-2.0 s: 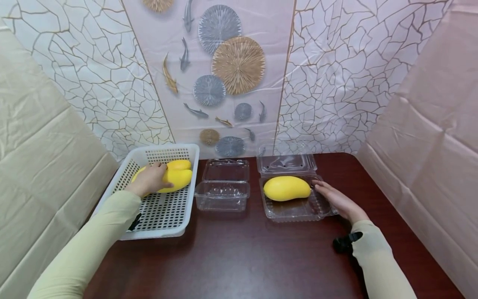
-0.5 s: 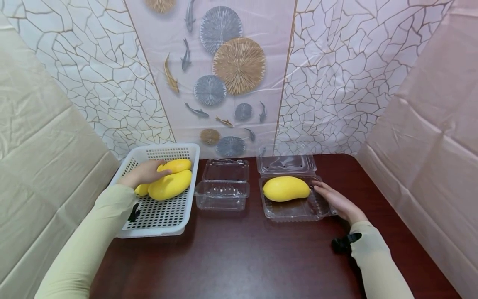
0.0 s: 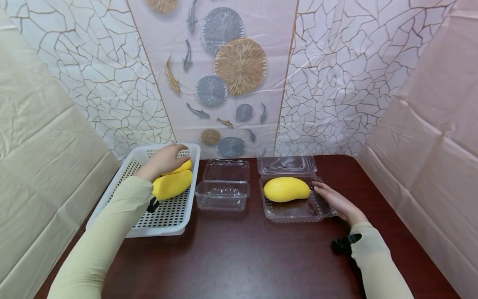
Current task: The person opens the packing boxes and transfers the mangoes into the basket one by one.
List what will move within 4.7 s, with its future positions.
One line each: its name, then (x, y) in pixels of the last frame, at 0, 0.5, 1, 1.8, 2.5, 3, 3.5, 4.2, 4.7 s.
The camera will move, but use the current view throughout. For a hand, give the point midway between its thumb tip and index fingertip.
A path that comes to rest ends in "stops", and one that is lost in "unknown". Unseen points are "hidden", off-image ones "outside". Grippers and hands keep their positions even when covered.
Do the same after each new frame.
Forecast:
plump yellow mango: (287, 189) (287, 189) (287, 189) (287, 189) (291, 190) (293, 190) (300, 200) (304, 206) (304, 207)
left hand: (194, 152) (230, 149) (258, 157) (283, 171) (285, 182) (295, 186) (302, 198) (304, 204) (303, 204)

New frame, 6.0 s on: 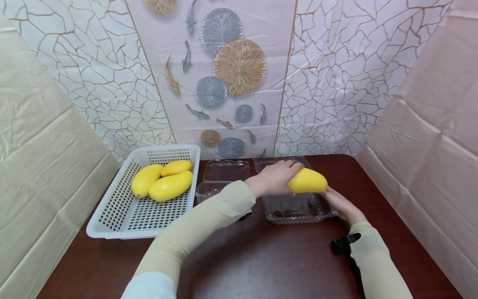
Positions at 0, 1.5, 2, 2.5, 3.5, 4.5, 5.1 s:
plump yellow mango: (304, 180) (269, 163) (238, 170) (210, 174) (168, 175) (160, 200) (162, 210)
left hand: (302, 180) (269, 164) (239, 170) (212, 175) (166, 177) (161, 201) (165, 209)

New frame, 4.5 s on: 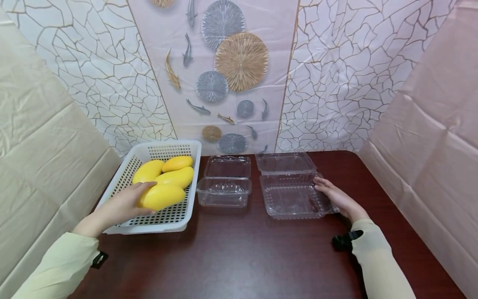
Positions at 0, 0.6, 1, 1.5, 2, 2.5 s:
plump yellow mango: (161, 197) (163, 207) (162, 210) (158, 213) (157, 212) (155, 209)
left hand: (162, 197) (166, 206) (163, 207) (159, 209) (157, 208) (153, 206)

